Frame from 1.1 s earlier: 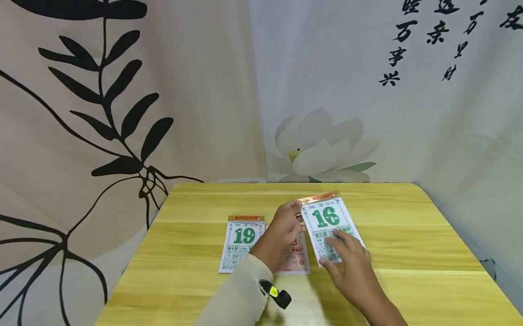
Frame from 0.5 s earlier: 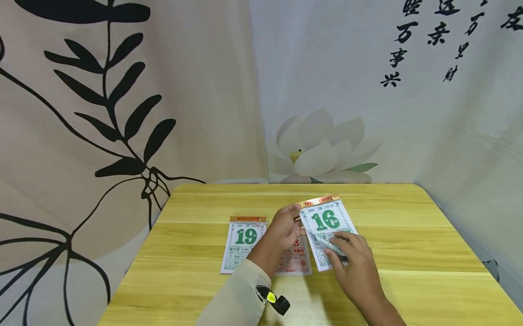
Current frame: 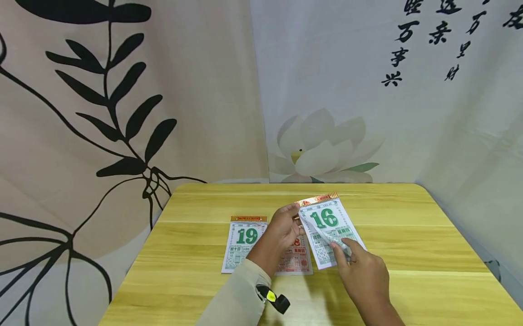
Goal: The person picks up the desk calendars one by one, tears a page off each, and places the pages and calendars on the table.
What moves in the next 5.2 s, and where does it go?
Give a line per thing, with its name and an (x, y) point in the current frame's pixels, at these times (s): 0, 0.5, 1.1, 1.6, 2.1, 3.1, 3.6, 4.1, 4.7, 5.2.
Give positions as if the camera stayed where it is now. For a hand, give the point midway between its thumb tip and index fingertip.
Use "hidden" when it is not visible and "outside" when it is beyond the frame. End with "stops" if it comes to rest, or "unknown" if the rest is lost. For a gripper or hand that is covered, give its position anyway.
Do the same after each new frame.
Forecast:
tear-off desk calendar with green numerals and red-gold binding: (329, 231) (329, 230) (329, 230) (327, 231) (325, 233) (323, 237) (318, 237) (314, 236) stops
calendar page with green number 16: (331, 229) (332, 228) (331, 228) (330, 230) (328, 232) (326, 236) (321, 233) (320, 232) (327, 231) (338, 235)
left hand: (294, 205) (295, 204) (296, 204) (292, 205) (292, 205) (292, 208) (288, 207) (283, 207) stops
right hand: (331, 243) (332, 239) (324, 235) (316, 242) (313, 243) (312, 243) (313, 243) (318, 243) (328, 242) (339, 239)

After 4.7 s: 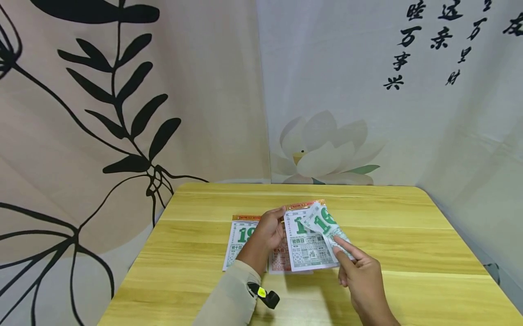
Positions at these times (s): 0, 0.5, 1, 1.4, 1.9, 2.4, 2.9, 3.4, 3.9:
tear-off desk calendar with green numerals and red-gold binding: (311, 235) (311, 236) (316, 239) (321, 241) (329, 246) (335, 246) stops
calendar page with green number 16: (328, 231) (339, 234) (351, 238) (359, 239) (372, 239) (385, 237) (396, 234) (399, 238) (379, 248)
left hand: (282, 207) (282, 207) (288, 210) (293, 213) (302, 215) (308, 214) stops
right hand: (328, 242) (340, 239) (351, 233) (359, 231) (372, 230) (381, 228) (390, 224) (379, 235) (371, 248)

